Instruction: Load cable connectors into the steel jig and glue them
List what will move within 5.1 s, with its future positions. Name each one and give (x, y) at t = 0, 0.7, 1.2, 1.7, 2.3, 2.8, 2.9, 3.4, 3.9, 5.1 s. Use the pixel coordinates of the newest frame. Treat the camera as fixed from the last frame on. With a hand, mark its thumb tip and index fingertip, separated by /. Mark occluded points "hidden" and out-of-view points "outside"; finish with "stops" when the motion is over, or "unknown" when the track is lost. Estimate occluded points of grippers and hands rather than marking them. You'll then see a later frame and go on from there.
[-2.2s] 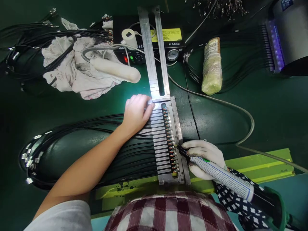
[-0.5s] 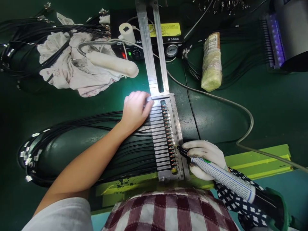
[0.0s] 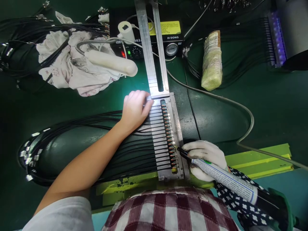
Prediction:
glue syringe with white label and green cap: (232, 182) (231, 181) (236, 188) (232, 188) (234, 189) (235, 189) (238, 195) (234, 195) (237, 196) (236, 201)
right hand: (190, 166)/(189, 159) (189, 164)/(188, 156) (191, 168)/(190, 159) (189, 168)/(188, 161) (191, 171)/(189, 163) (191, 171)/(190, 162) (193, 175)/(191, 165) (191, 173)/(190, 167) (193, 175)/(191, 169) (192, 178)/(191, 171)

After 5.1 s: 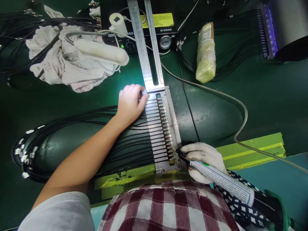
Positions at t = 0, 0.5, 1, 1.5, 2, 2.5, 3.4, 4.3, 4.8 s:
glue syringe with white label and green cap: (230, 184) (231, 185) (231, 185) (235, 193) (232, 193) (233, 194) (237, 202) (236, 200) (235, 198)
right hand: (189, 167)/(187, 160) (189, 168)/(187, 161) (189, 168)/(187, 161) (192, 174)/(190, 166) (189, 172)/(187, 166) (191, 175)/(188, 168) (194, 180)/(191, 172) (192, 180)/(190, 173) (191, 177)/(189, 171)

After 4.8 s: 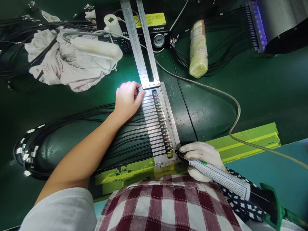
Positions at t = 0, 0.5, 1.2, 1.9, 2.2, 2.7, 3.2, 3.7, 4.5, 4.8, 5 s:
glue syringe with white label and green cap: (228, 181) (231, 187) (231, 188) (231, 186) (230, 185) (233, 188) (231, 187) outside outside (242, 87) (228, 68)
tape-wrapped syringe sleeve: (198, 49) (198, 49) (198, 49) (198, 49) (198, 49) (198, 49) (198, 49) (200, 53) (164, 109) (170, 119) (178, 117)
slotted steel jig with hinged lid: (161, 124) (161, 124) (161, 124) (161, 124) (161, 124) (160, 124) (161, 125) (166, 137) stops
left hand: (143, 92)/(140, 91) (143, 92)/(140, 91) (143, 92)/(141, 91) (143, 92)/(140, 91) (143, 92)/(140, 91) (143, 92)/(140, 91) (143, 92)/(141, 90) (204, 79)/(193, 69) (142, 130)/(152, 111) (147, 145)/(160, 126) (165, 151)/(174, 133)
right hand: (188, 166)/(185, 160) (190, 172)/(187, 165) (190, 174)/(187, 167) (190, 172)/(187, 165) (189, 171)/(186, 164) (192, 173)/(188, 167) (193, 175)/(189, 169) outside/(300, 93) outside/(289, 87) (270, 84)/(211, 81) (264, 81)/(197, 82)

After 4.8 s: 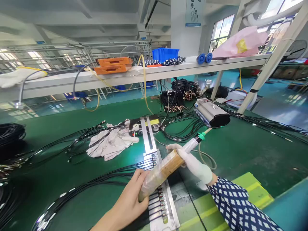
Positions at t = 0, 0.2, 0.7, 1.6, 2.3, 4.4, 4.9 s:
glue syringe with white label and green cap: (188, 148) (182, 140) (177, 118) stops
tape-wrapped syringe sleeve: (161, 173) (165, 169) (182, 132) (180, 130) stops
slotted steel jig with hinged lid: (161, 198) (161, 198) (161, 189) (140, 186) (159, 188) (257, 136) (247, 131)
looped bundle of black cables: (91, 196) (91, 196) (91, 196) (91, 196) (91, 196) (229, 156) (225, 151)
left hand: (143, 196)/(153, 176) (156, 198)/(162, 182) (142, 158)/(142, 154) (142, 159)/(142, 156) outside (211, 161)/(204, 160) (208, 157)/(203, 163)
right hand: (180, 147)/(170, 147) (185, 145)/(168, 148) (176, 128)/(179, 125) (144, 136)/(143, 138) (176, 215)/(173, 196) (278, 142)/(279, 144) unknown

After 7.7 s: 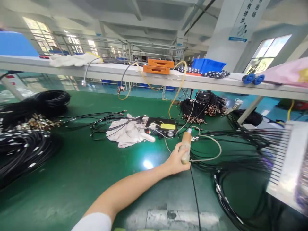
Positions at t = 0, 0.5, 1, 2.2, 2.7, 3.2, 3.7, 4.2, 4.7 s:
tape-wrapped syringe sleeve: (185, 148) (197, 145) stops
slotted steel jig with hinged lid: hidden hidden (174, 193) hidden (170, 192) (166, 192) stops
looped bundle of black cables: hidden (258, 171) (108, 195) hidden (109, 197) (107, 192) (108, 195) (103, 199) (98, 207)
left hand: (188, 165)/(189, 149) (184, 167)/(182, 158) (82, 173)/(75, 178) unknown

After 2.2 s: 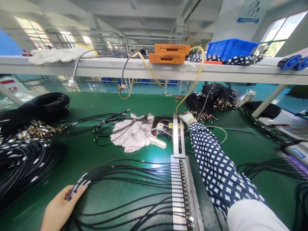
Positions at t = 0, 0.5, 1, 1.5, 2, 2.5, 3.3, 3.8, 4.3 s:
slotted steel jig with hinged lid: hidden (187, 202) (183, 202) (182, 202) (182, 201) (182, 203) (182, 200) (182, 199) (181, 202)
looped bundle of black cables: hidden (122, 207) (121, 206) (124, 212) (119, 216) (117, 225) (119, 211) (121, 210) (119, 190)

